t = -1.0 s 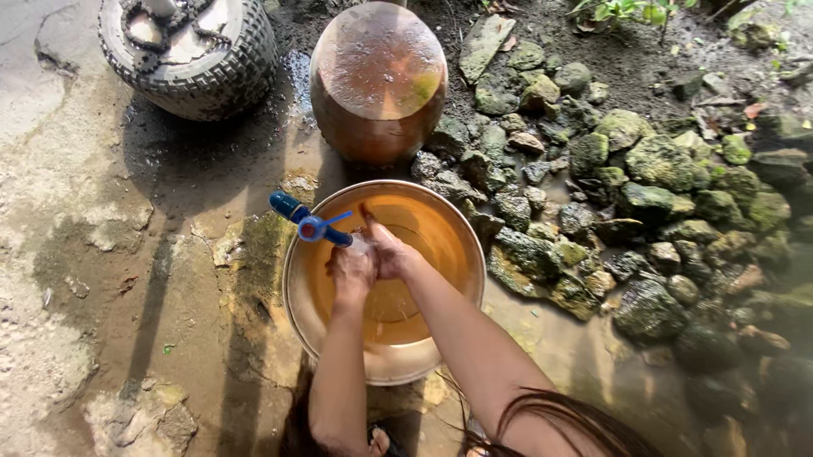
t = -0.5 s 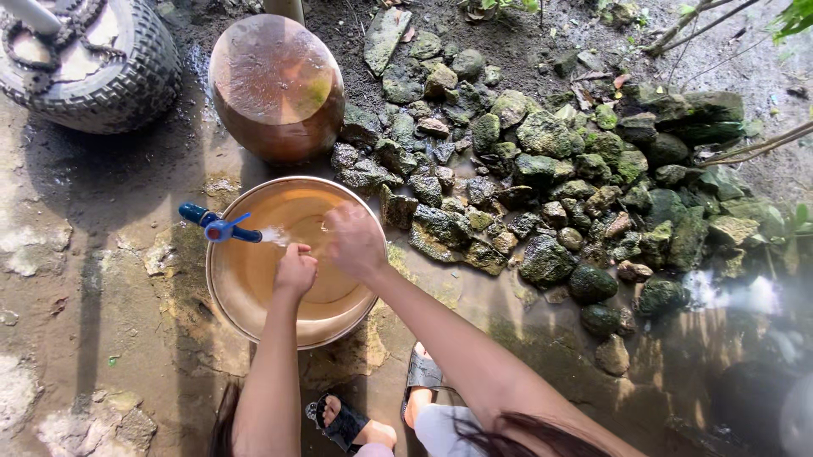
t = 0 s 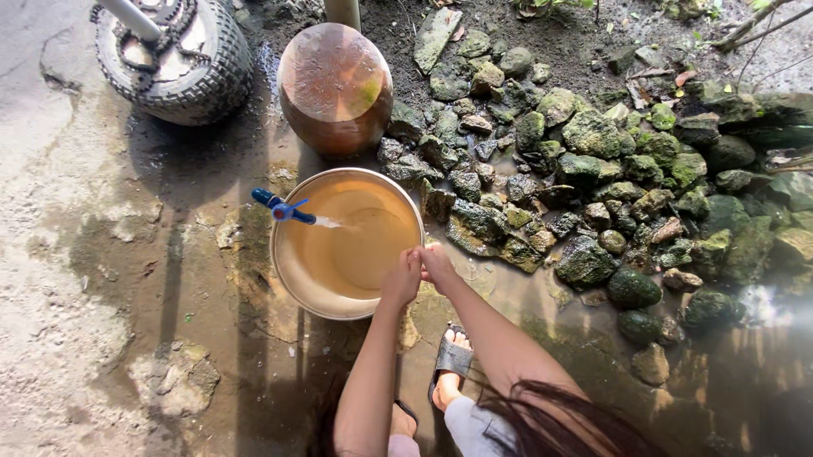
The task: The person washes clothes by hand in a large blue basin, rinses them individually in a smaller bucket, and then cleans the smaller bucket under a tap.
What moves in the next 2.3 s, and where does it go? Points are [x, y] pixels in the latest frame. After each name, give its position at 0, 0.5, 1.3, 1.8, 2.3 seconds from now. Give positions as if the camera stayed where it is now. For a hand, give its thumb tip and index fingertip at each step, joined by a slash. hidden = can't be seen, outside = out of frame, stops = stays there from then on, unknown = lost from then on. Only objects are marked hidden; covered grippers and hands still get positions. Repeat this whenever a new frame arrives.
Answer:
stained cream plastic bucket: [348, 244] [432, 250] [454, 252] [367, 230] [355, 245]
left hand: [415, 254]/[414, 261] [358, 242]/[364, 259] [331, 237]/[356, 258] [419, 275]/[408, 266] [371, 314]/[381, 305]
right hand: [411, 249]/[417, 251] [390, 254]/[393, 243] [366, 241]/[363, 244] [434, 240]/[428, 250] [411, 298]/[411, 291]

